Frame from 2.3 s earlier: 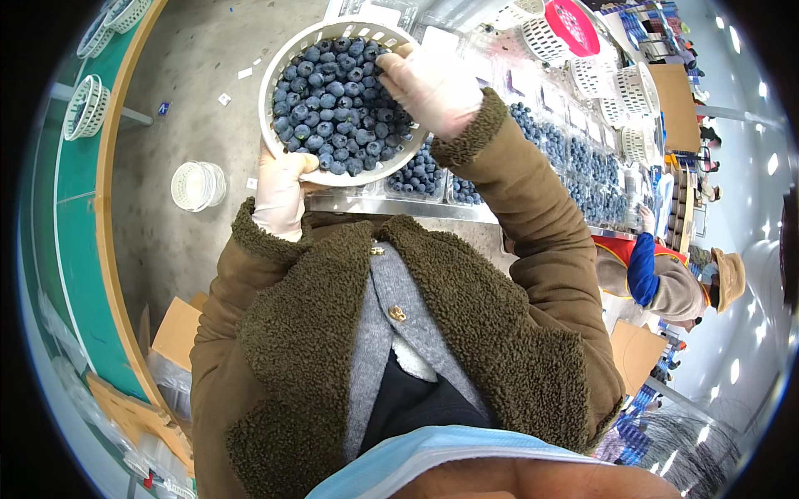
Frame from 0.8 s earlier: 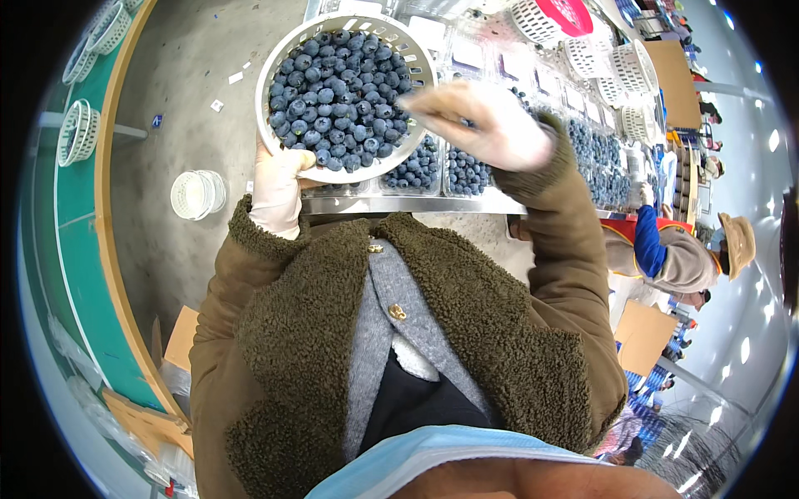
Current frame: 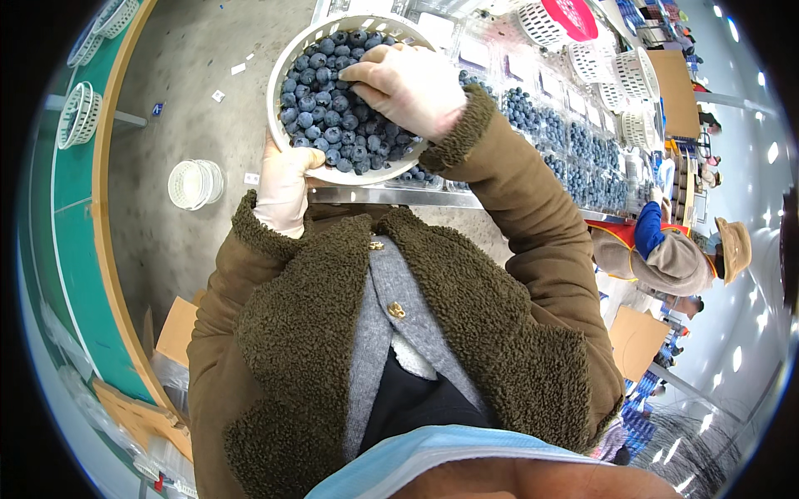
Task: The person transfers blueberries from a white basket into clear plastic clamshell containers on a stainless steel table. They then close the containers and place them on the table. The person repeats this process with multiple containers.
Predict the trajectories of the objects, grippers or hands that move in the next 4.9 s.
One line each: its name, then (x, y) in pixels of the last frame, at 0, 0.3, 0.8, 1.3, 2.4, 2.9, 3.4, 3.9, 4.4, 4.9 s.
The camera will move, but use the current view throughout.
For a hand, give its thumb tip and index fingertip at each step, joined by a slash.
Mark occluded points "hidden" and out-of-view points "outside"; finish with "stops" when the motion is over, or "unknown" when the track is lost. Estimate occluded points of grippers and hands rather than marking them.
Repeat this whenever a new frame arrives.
white perforated basket of blueberries: (355, 97) (350, 99) (366, 95) (364, 96) (307, 71) (374, 112) (423, 38) (432, 36) (432, 38) (418, 34)
left hand: (317, 152)/(303, 106) (316, 154)/(302, 105) (325, 147)/(320, 105) (323, 143)/(314, 101) (272, 129)/(273, 95) (316, 145)/(312, 92) (309, 29)/(304, 12) (349, 29)/(343, 24) (354, 21)/(355, 17) (356, 16)/(361, 11)
right hand: (358, 86)/(354, 76) (388, 90)/(373, 86) (381, 89)/(370, 76) (367, 102)/(359, 85) (480, 190)/(468, 179) (418, 152)/(414, 151) (435, 98)/(444, 75) (431, 84)/(460, 71) (422, 85)/(463, 70) (416, 80)/(465, 58)

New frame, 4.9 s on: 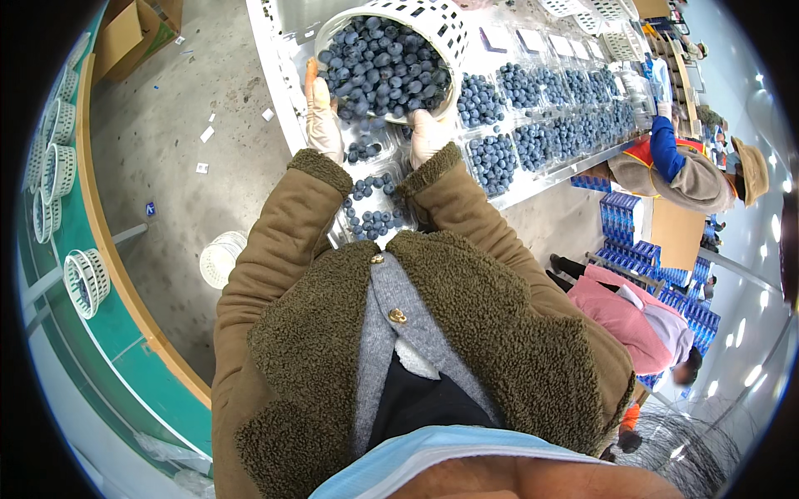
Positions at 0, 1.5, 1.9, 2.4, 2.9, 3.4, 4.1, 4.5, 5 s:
white perforated basket of blueberries: (390, 60) (419, 57) (428, 68) (429, 111) (399, 128) (403, 131) (414, 109) (456, 108) (502, 108)
left hand: (317, 77)/(314, 58) (279, 103)/(270, 76) (280, 102)/(279, 86) (345, 177)/(328, 141) (348, 179)/(317, 141) (347, 183)/(316, 145) (371, 185)/(360, 147) (397, 202)/(389, 166) (386, 188)/(387, 177)
right hand: (413, 115)/(449, 66) (433, 110)/(461, 80) (443, 126)/(475, 90) (452, 171)/(471, 128) (431, 178)/(450, 130) (440, 182)/(448, 134) (435, 168)/(458, 127) (467, 159)/(482, 139) (503, 152)/(511, 146)

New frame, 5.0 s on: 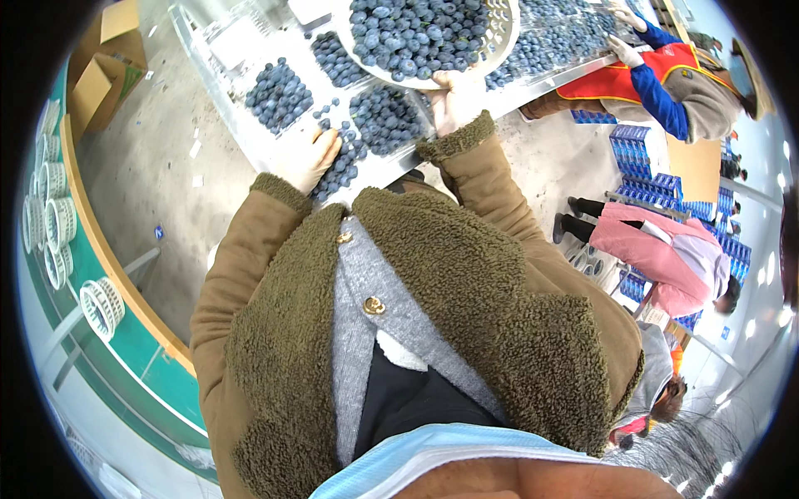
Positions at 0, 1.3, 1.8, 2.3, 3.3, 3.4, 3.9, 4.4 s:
white perforated basket of blueberries: (427, 27) (502, 18) (481, 15) (456, 9) (418, 47) (415, 47) (421, 38) (466, 33)
left hand: (334, 142)/(332, 131) (395, 115)/(394, 104) (386, 113)/(392, 97) (401, 98)/(384, 62) (392, 101)/(364, 63) (383, 99)/(361, 75) (393, 90)/(361, 55) (434, 75)/(405, 40)
right hand: (443, 71)/(453, 64) (511, 63)/(518, 58) (499, 55)/(506, 50) (487, 58)/(485, 40) (469, 81)/(460, 57) (467, 81)/(456, 60) (481, 75)/(466, 46) (518, 77)/(499, 48)

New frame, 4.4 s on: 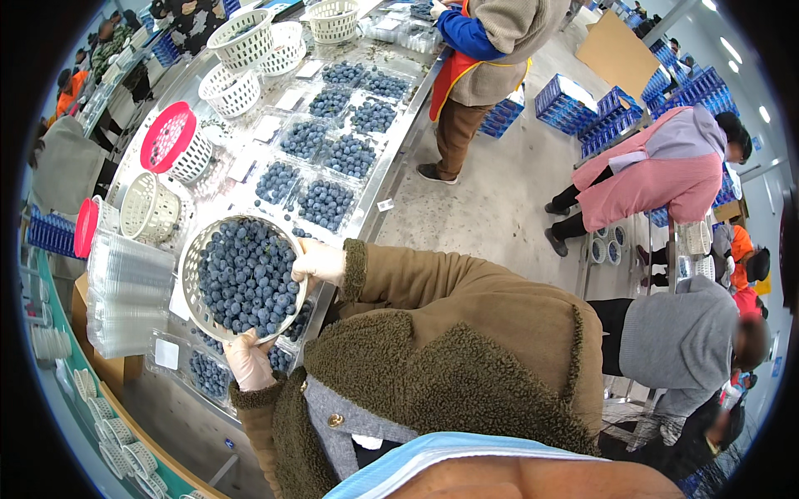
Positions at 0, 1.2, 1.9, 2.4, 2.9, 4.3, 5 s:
white perforated basket of blueberries: (243, 277) (235, 266) (184, 377) outside outside hidden hidden
left hand: (248, 333)/(226, 310) (245, 319)/(239, 298) (223, 417)/(215, 406) outside outside (273, 305)/(261, 288) (273, 168)/(268, 161)
right hand: (296, 276)/(283, 248) (285, 248)/(274, 231) (273, 253)/(259, 239) (235, 335)/(226, 305) (257, 398)/(250, 367) (525, 249)/(518, 237) (484, 154)/(480, 146)

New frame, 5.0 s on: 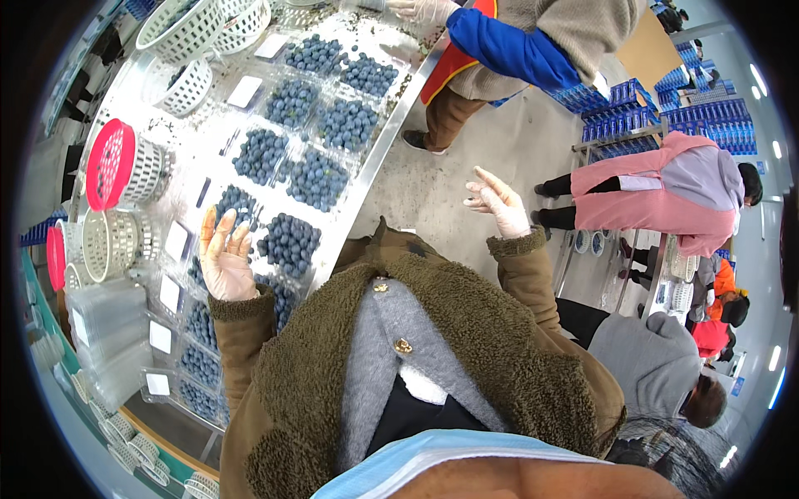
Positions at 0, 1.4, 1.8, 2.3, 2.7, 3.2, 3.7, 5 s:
left hand: (218, 232)/(212, 210) (252, 119)/(252, 117) (322, 91)/(319, 88) (319, 93)/(319, 89) (314, 89)/(318, 85) (305, 85)/(312, 83) (287, 85)/(296, 82) (300, 79)/(312, 74)
right hand: (483, 188)/(478, 170) (343, 45)/(334, 40) (336, 86)/(327, 76) (329, 98)/(314, 89) outside (347, 43)/(337, 22) (337, 1)/outside (334, 68)/(331, 67)

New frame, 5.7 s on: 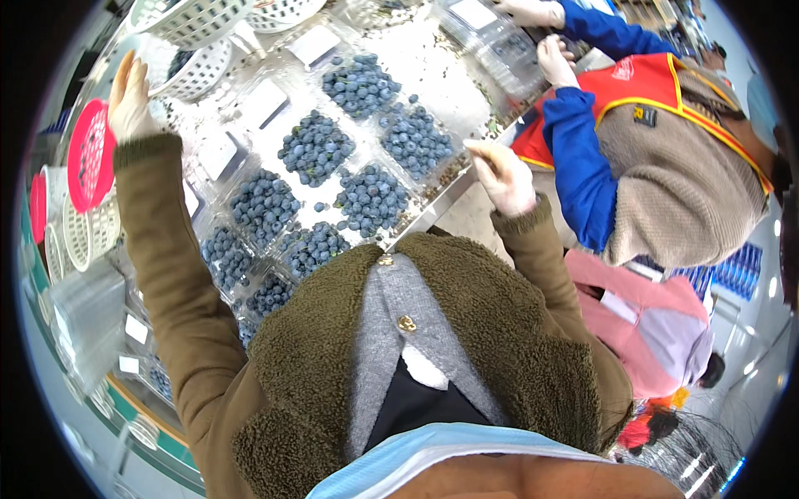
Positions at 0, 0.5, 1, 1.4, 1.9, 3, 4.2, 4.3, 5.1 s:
left hand: (135, 66)/(135, 54) (315, 112)/(313, 94) (320, 87)/(315, 83) (310, 83)/(308, 74) (331, 91)/(322, 72) (329, 111)/(325, 94) (390, 168)/(399, 146) (379, 163)/(387, 139) (117, 183)/(101, 163)
right hand: (479, 162)/(472, 145) (378, 72)/(375, 54) (390, 72)/(392, 66) (386, 69)/(385, 60) (425, 106)/(416, 89) (391, 149)/(391, 133) (396, 166)/(386, 153) (401, 164)/(388, 137) (406, 27)/(403, 21)

